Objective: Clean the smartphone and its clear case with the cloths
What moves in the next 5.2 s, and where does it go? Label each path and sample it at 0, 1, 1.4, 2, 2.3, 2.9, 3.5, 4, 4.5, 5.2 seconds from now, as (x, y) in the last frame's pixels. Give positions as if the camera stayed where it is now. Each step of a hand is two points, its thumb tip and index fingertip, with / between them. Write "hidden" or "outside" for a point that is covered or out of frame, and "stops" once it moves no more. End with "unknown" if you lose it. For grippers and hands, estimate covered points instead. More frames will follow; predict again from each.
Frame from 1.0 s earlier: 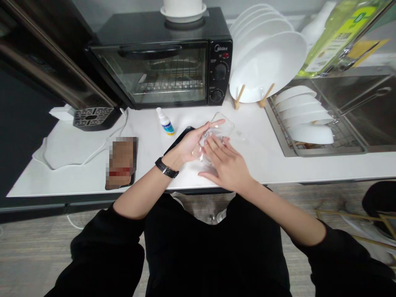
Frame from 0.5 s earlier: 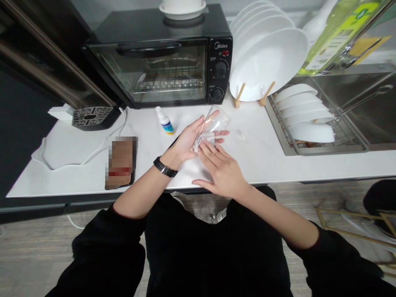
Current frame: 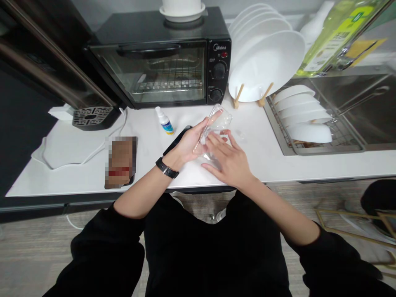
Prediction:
clear phone case: (213, 132) (200, 113) (212, 134) (226, 141) (219, 141) (221, 142) (212, 143) (208, 141) (214, 135) (213, 129)
white cleaning wipe: (209, 144) (198, 148) (215, 140) (226, 143) (234, 145) (241, 143) (237, 129) (220, 127) (218, 125) (212, 137)
left hand: (211, 118)/(223, 114) (189, 102)/(195, 89) (208, 129)/(207, 115) (224, 147)/(223, 123) (230, 158)/(230, 132) (218, 160)/(233, 140) (226, 153)/(215, 133) (214, 124)/(221, 119) (205, 114)/(219, 110) (203, 115)/(211, 106)
right hand: (199, 165)/(202, 133) (192, 178)/(197, 146) (195, 170)/(201, 137) unknown

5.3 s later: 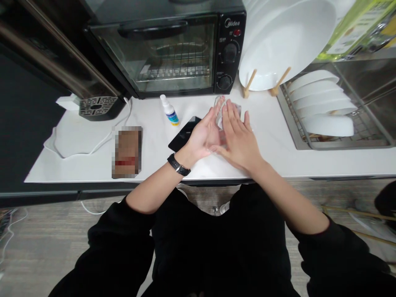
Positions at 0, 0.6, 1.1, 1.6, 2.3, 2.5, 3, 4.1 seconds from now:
clear phone case: (222, 124) (220, 127) (221, 126) (218, 128) (224, 135) (218, 130) (221, 133) (217, 144)
white cleaning wipe: (229, 116) (216, 144) (216, 145) (212, 146) (235, 119) (212, 147) (219, 151) (221, 141)
left hand: (212, 106)/(222, 95) (215, 104)/(225, 96) (213, 102)/(223, 99) (213, 106)/(223, 102) (219, 113)/(234, 109) (213, 110)/(225, 105) (215, 112)/(226, 108) (216, 124)/(228, 118)
right hand: (201, 158)/(216, 112) (197, 182)/(209, 131) (201, 186)/(207, 140) (202, 191)/(204, 139) (216, 164)/(224, 120) (205, 189)/(207, 137) (209, 188)/(211, 139) (209, 192)/(220, 133)

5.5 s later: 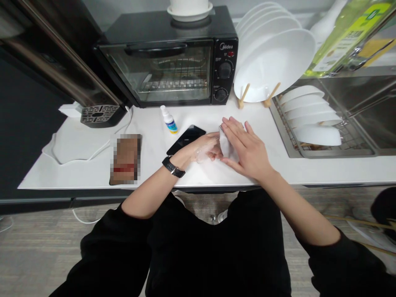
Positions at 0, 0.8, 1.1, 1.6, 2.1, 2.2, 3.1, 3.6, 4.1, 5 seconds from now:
clear phone case: (214, 148) (211, 149) (212, 144) (228, 122) (223, 133) (223, 138) (215, 140) (217, 142) (215, 140) (211, 148)
white cleaning wipe: (226, 140) (224, 139) (228, 135) (228, 144) (256, 124) (234, 138) (220, 140) (225, 136) (231, 139) (195, 165)
left hand: (225, 140)/(228, 137) (226, 140)/(229, 137) (220, 133)/(223, 126) (222, 131)/(218, 113) (219, 147)/(231, 123) (217, 147)/(233, 132) (234, 144)/(234, 141) (221, 138)/(221, 144) (222, 138)/(217, 139) (202, 163)/(207, 166)
right hand: (213, 166)/(217, 125) (228, 148)/(218, 127) (238, 141)/(223, 126) (229, 146)/(224, 146) (255, 134)/(245, 131) (242, 146)/(233, 129) (231, 147)/(223, 133) (234, 144)/(228, 131) (242, 145)/(235, 124) (214, 166)/(198, 154)

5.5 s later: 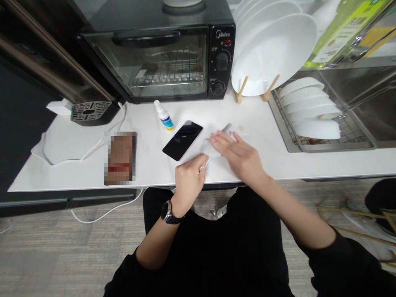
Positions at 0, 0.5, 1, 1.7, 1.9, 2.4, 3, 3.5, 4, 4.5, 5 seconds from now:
clear phone case: (213, 148) (211, 151) (217, 143) (221, 145) (218, 142) (206, 139) (216, 150) (214, 150) (215, 151) (216, 150) (219, 150)
white cleaning wipe: (217, 144) (221, 138) (227, 130) (235, 126) (238, 120) (217, 141) (222, 143) (220, 149) (217, 146) (222, 145) (223, 139)
left hand: (201, 161)/(207, 161) (205, 158)/(211, 153) (215, 143)/(217, 149) (221, 149)/(228, 148) (218, 140)/(220, 142) (208, 138)/(208, 146) (210, 140)/(218, 141) (209, 138)/(214, 141) (206, 133)/(214, 139) (214, 135)/(218, 139) (215, 133)/(219, 136)
right hand: (224, 152)/(210, 139) (229, 139)/(215, 130) (238, 136)/(229, 121) (246, 140)/(238, 115) (239, 138)/(232, 119) (224, 150)/(217, 135) (210, 169)/(207, 145) (210, 173)/(206, 150) (203, 175)/(208, 140) (201, 178)/(209, 139) (202, 183)/(208, 141)

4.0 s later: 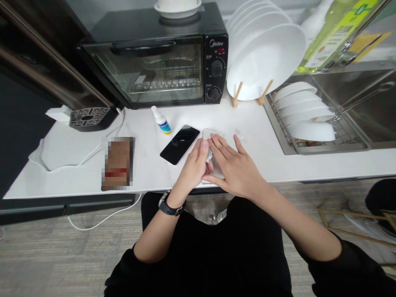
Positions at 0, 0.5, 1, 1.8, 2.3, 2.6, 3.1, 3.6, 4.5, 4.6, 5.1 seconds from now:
white cleaning wipe: (214, 148) (218, 148) (219, 142) (217, 147) (215, 158) (214, 147) (214, 147) (212, 144) (215, 150) (214, 146) (213, 144)
left hand: (203, 137)/(211, 142) (210, 139)/(215, 142) (211, 136)/(216, 139) (211, 136)/(215, 140) (207, 137)/(214, 140) stops
right hand: (200, 178)/(205, 143) (198, 181)/(206, 142) (199, 186)/(205, 144) (201, 195)/(207, 147) (201, 204)/(204, 154) (205, 182)/(210, 144) (199, 184)/(211, 145) (194, 185)/(207, 151) (196, 181)/(206, 148) (195, 176)/(206, 146) (192, 179)/(206, 145)

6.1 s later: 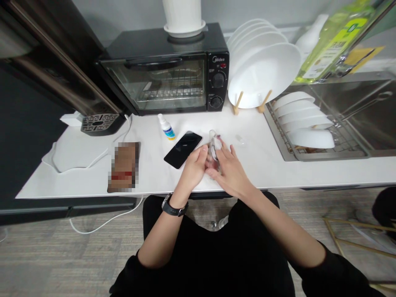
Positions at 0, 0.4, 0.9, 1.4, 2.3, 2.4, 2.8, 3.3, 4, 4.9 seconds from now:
clear phone case: (213, 152) (220, 143) (221, 142) (219, 152) (211, 156) (222, 164) (217, 161) (212, 155) (220, 160) (219, 153)
white cleaning wipe: (215, 147) (226, 150) (235, 133) (223, 141) (212, 169) (227, 147) (221, 149) (210, 157) (225, 145) (241, 166)
left hand: (208, 144)/(217, 146) (217, 135)/(221, 126) (213, 130)/(217, 119) (217, 143)/(221, 129) (211, 144)/(215, 135) (213, 146)/(218, 135) (209, 142)/(212, 133) (209, 139)/(211, 131) (211, 141)/(219, 130) (217, 157)/(214, 137)
right hand: (204, 167)/(207, 147) (222, 145)/(215, 150) (232, 144)/(226, 136) (197, 182)/(218, 139) (202, 209)/(211, 153) (203, 197)/(213, 149) (199, 193)/(210, 149) (195, 207)/(207, 149) (199, 192)/(214, 144) (228, 168)/(231, 164)

